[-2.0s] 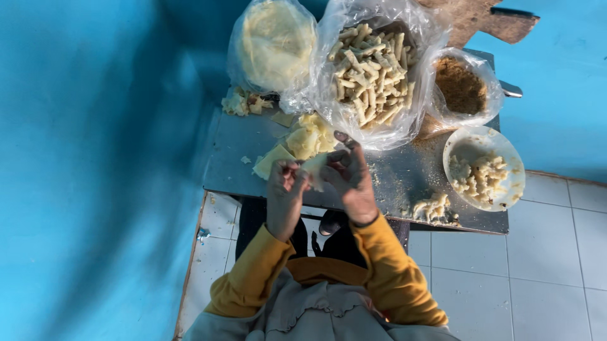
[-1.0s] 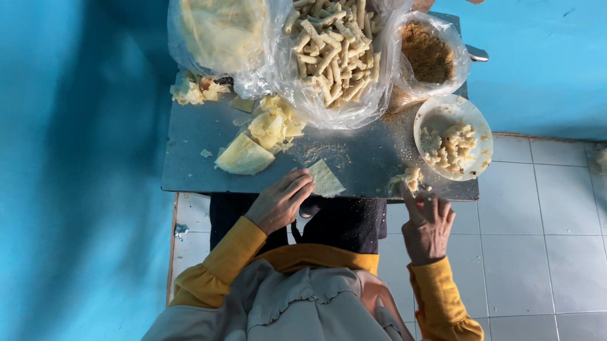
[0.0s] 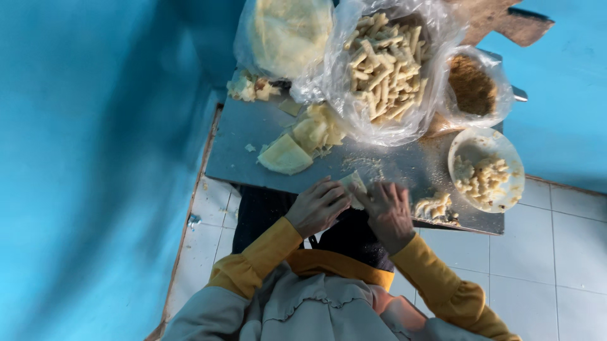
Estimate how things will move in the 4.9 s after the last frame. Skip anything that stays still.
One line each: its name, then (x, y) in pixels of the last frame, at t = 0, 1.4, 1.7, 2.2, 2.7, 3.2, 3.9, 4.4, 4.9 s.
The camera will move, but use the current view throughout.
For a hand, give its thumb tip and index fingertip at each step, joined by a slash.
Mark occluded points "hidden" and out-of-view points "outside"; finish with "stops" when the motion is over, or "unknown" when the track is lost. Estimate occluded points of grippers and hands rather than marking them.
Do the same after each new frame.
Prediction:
left hand: (343, 209)/(348, 199) (337, 190)/(334, 181) (334, 187)/(333, 183) (340, 195)/(345, 187) (344, 204)/(351, 194) (345, 191)/(349, 183) (346, 192)/(349, 185) (348, 195)/(345, 188) (352, 183)/(347, 161)
right hand: (378, 209)/(356, 187) (423, 170)/(433, 135) (363, 200)/(355, 185) (373, 198)/(377, 176) (367, 198)/(369, 168) (357, 186)/(362, 155) (361, 193)/(366, 168) (361, 186)/(367, 162) (375, 192)/(363, 161)

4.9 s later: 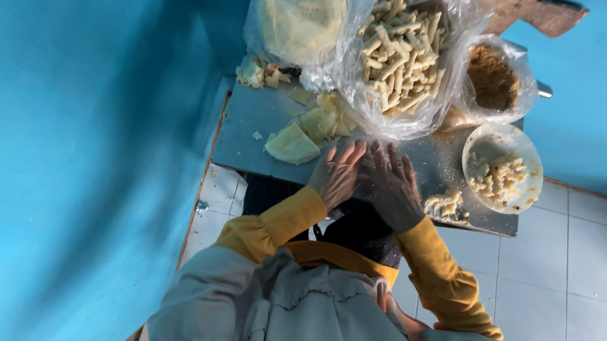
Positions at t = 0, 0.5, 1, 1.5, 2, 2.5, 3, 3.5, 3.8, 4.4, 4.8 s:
pale triangular pastry wrapper: hidden hidden (295, 134) (341, 135) (373, 177) (367, 189) (366, 189) (368, 193) (371, 190) (365, 175) (365, 175)
pale triangular pastry wrapper: hidden hidden hidden hidden hidden hidden hidden hidden (352, 184) (302, 138) (302, 138)
left hand: (360, 176)/(356, 153) (291, 150)/(284, 125) (280, 145)/(279, 124) (287, 142)/(275, 113) (366, 175)/(362, 169) (366, 186)/(361, 174) (364, 190)/(361, 177) (361, 187)/(360, 181) (345, 179)/(348, 174) (348, 189)/(348, 180) (351, 200)/(353, 187)
right hand: (383, 186)/(373, 153) (443, 62)/(468, 25) (305, 142)/(305, 116) (356, 132)/(357, 114) (375, 183)/(390, 157) (378, 185)/(390, 161) (377, 187)/(390, 166) (379, 193)/(387, 171) (384, 194)/(387, 174) (399, 188)/(401, 170) (457, 234)/(439, 207)

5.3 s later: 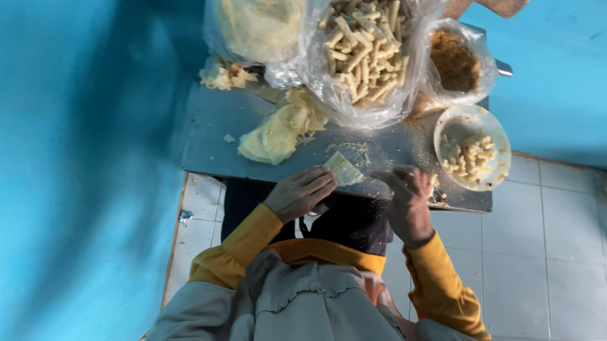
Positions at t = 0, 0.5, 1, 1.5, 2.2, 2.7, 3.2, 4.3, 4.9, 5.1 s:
pale triangular pastry wrapper: (343, 170) (343, 170) (343, 170) (343, 170) (343, 170) (340, 170) (340, 167) hidden hidden (339, 155)
left hand: (322, 199)/(334, 183) (322, 196)/(335, 181) (324, 197)/(331, 183) (322, 195)/(330, 182) (322, 177)/(316, 173) (328, 173)/(324, 170) (331, 184)/(337, 172) (331, 166)/(334, 160) (331, 165)/(332, 161) (331, 173)/(333, 162)
right hand: (403, 193)/(376, 177) (361, 177)/(344, 159) (457, 69)/(448, 55) (426, 67)/(434, 47) (341, 177)/(335, 162) (361, 173)/(363, 154) (357, 173)/(355, 144) (343, 160)/(343, 124) (345, 157)/(348, 125) (345, 169)/(349, 147)

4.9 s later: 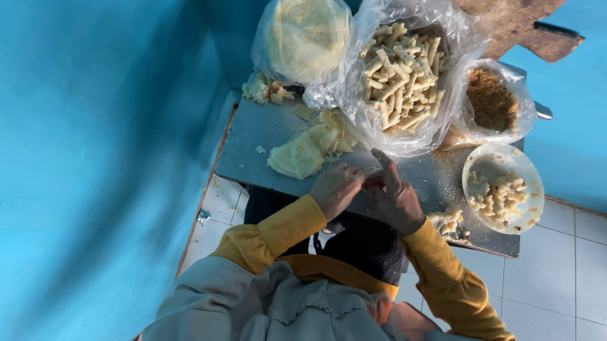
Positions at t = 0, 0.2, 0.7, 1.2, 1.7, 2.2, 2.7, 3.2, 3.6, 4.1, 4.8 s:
pale triangular pastry wrapper: (303, 153) (303, 153) (303, 153) (303, 153) (306, 153) (315, 156) (349, 198) (361, 196) stops
left hand: (354, 187)/(356, 183) (354, 196)/(356, 185) (354, 204)/(356, 189) (356, 186)/(349, 161) (299, 157)/(296, 151) (308, 161)/(305, 154) (302, 157)/(306, 145) (350, 215)/(353, 201) (348, 219)/(355, 206) (349, 216)/(357, 205) (346, 217)/(352, 207)
right hand: (369, 181)/(376, 150) (368, 193)/(376, 173) (373, 196)/(374, 176) (385, 191)/(378, 160) (417, 117)/(430, 104) (332, 168)/(346, 138) (356, 189)/(357, 161) (466, 241)/(450, 219) (454, 259)/(434, 230) (380, 203)/(364, 174) (489, 106)/(487, 87)

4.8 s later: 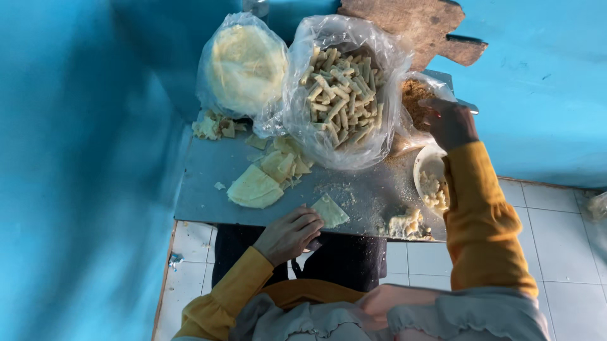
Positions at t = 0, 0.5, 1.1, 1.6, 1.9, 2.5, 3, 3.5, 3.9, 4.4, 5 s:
pale triangular pastry wrapper: (329, 211) (329, 211) (329, 211) (334, 209) (335, 208) (336, 207) (333, 199) (330, 204) (330, 198) hidden hidden
left hand: (317, 235)/(321, 225) (312, 219)/(310, 211) (312, 218)/(307, 213) (317, 214)/(315, 210) (311, 230)/(323, 215) (318, 227)/(325, 216) (321, 217)/(324, 207) (320, 208)/(320, 203) (321, 214)/(322, 205) (322, 222)/(318, 201) (262, 187)/(259, 184)
right hand: (424, 112)/(419, 96) (400, 110)/(419, 73) (321, 214)/(331, 194) (353, 213)/(352, 199) (354, 210)/(351, 190) (353, 214)/(344, 189) (330, 212)/(328, 181) (336, 209)/(331, 177) (336, 209)/(333, 188) (337, 215)/(330, 192) (361, 113)/(356, 86)

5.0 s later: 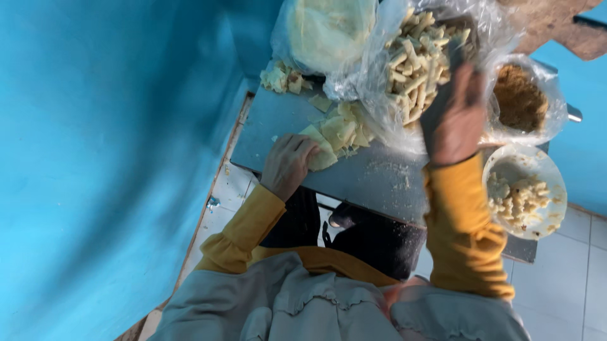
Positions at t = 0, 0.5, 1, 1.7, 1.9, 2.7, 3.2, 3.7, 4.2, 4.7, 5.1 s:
pale triangular pastry wrapper: (319, 150) (355, 177) (370, 190) stops
left hand: (316, 151)/(314, 147) (312, 156)/(313, 141) (363, 210)/(363, 203) (350, 204)/(358, 198) (351, 206)/(359, 199) (353, 204)/(358, 197) (350, 204)/(358, 197) (348, 205)/(355, 199) (352, 203)/(356, 194) (348, 196)/(344, 190) (350, 194)/(346, 191)
right hand: (450, 89)/(455, 55) (375, 183)/(374, 165) (474, 252)/(456, 219) (408, 202)/(389, 187) (383, 199)/(372, 172) (379, 172)/(371, 165) (387, 206)/(374, 197) (520, 114)/(513, 98) (484, 100)/(512, 90) (405, 183)/(410, 159) (391, 197)/(391, 187)

